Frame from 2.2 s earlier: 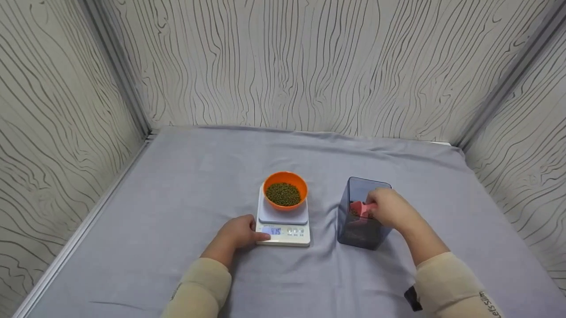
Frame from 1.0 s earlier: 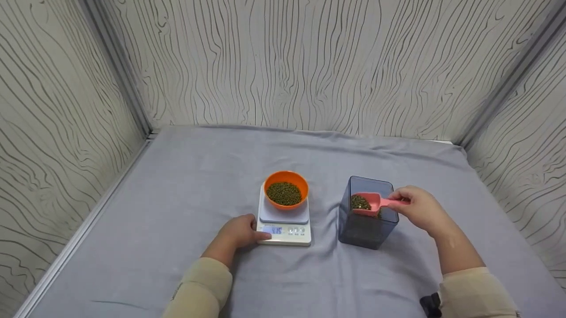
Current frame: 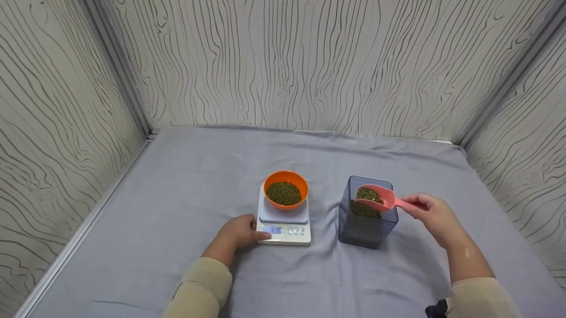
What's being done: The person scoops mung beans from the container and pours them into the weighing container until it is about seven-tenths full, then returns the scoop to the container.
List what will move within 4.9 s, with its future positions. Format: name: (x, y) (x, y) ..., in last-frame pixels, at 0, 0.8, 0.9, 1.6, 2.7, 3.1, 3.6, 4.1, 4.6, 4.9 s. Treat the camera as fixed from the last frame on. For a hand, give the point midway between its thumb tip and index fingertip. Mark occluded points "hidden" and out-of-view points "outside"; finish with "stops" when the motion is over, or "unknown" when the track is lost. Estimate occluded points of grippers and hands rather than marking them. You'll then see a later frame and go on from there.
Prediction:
pink plastic scoop: (382, 198) (383, 190) (380, 185) (328, 179) (313, 179) (311, 180) (316, 180) (357, 175) (383, 181) (383, 195)
right hand: (406, 211) (406, 205) (403, 200) (351, 192) (335, 190) (333, 191) (340, 192) (380, 187) (407, 190) (405, 202)

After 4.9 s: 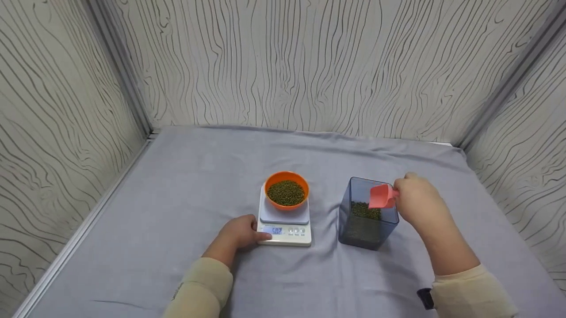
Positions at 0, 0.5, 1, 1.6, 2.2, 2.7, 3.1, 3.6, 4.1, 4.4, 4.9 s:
pink plastic scoop: (384, 196) (378, 204) (372, 211) (364, 208) (364, 207) (368, 204) (372, 206) (375, 207) (380, 206) (384, 206) (385, 204)
right hand: (406, 203) (386, 214) (385, 220) (380, 215) (378, 214) (384, 211) (390, 214) (394, 215) (404, 215) (408, 216) (409, 220)

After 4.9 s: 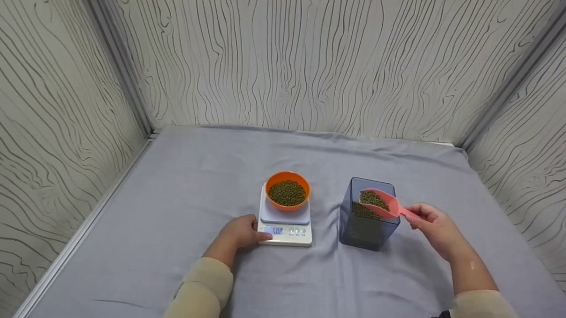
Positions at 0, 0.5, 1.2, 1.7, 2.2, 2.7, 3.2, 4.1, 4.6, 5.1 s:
pink plastic scoop: (386, 204) (386, 204) (365, 184) (333, 181) (320, 183) (310, 183) (308, 178) (318, 176) (352, 170) (387, 184)
right hand: (410, 221) (410, 219) (390, 199) (357, 195) (342, 195) (330, 193) (329, 189) (342, 187) (377, 184) (411, 194)

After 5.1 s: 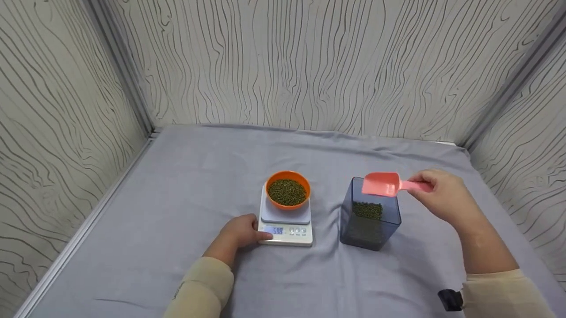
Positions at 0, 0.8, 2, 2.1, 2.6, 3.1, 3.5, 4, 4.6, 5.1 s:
pink plastic scoop: (388, 184) (377, 217) (364, 210) (364, 210) (365, 210) (367, 208) (373, 208) (379, 209) (383, 210) (387, 208)
right hand: (412, 194) (390, 219) (378, 220) (377, 219) (375, 218) (382, 216) (392, 217) (400, 218) (406, 221) (412, 222)

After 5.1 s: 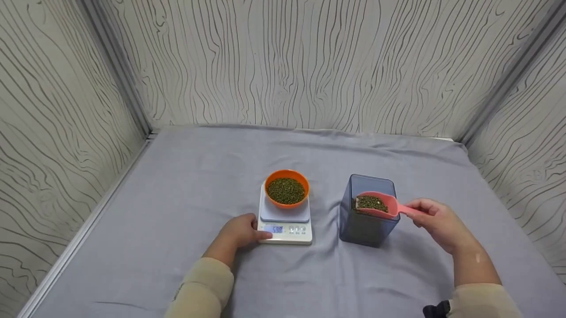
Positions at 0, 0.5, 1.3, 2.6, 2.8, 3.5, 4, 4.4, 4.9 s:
pink plastic scoop: (386, 205) (386, 197) (344, 175) (307, 181) (304, 181) (317, 172) (358, 164) (379, 176) (379, 201)
right hand: (411, 218) (411, 212) (369, 188) (327, 191) (321, 190) (340, 183) (381, 177) (401, 185) (398, 204)

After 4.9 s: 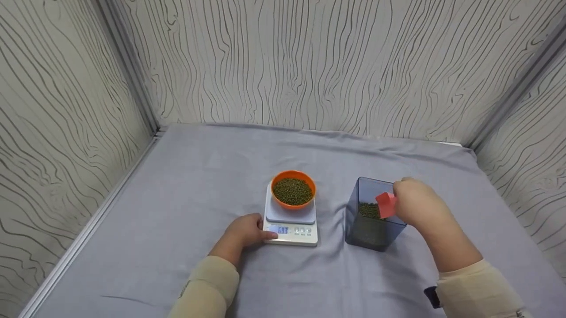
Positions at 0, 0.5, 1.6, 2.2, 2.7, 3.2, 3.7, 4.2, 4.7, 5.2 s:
pink plastic scoop: (386, 205) (376, 210) (369, 209) (369, 210) (372, 206) (377, 207) (381, 210) (386, 209) (390, 209) (392, 204)
right hand: (406, 209) (387, 216) (381, 216) (381, 217) (386, 215) (395, 216) (402, 219) (411, 218) (415, 220) (418, 221)

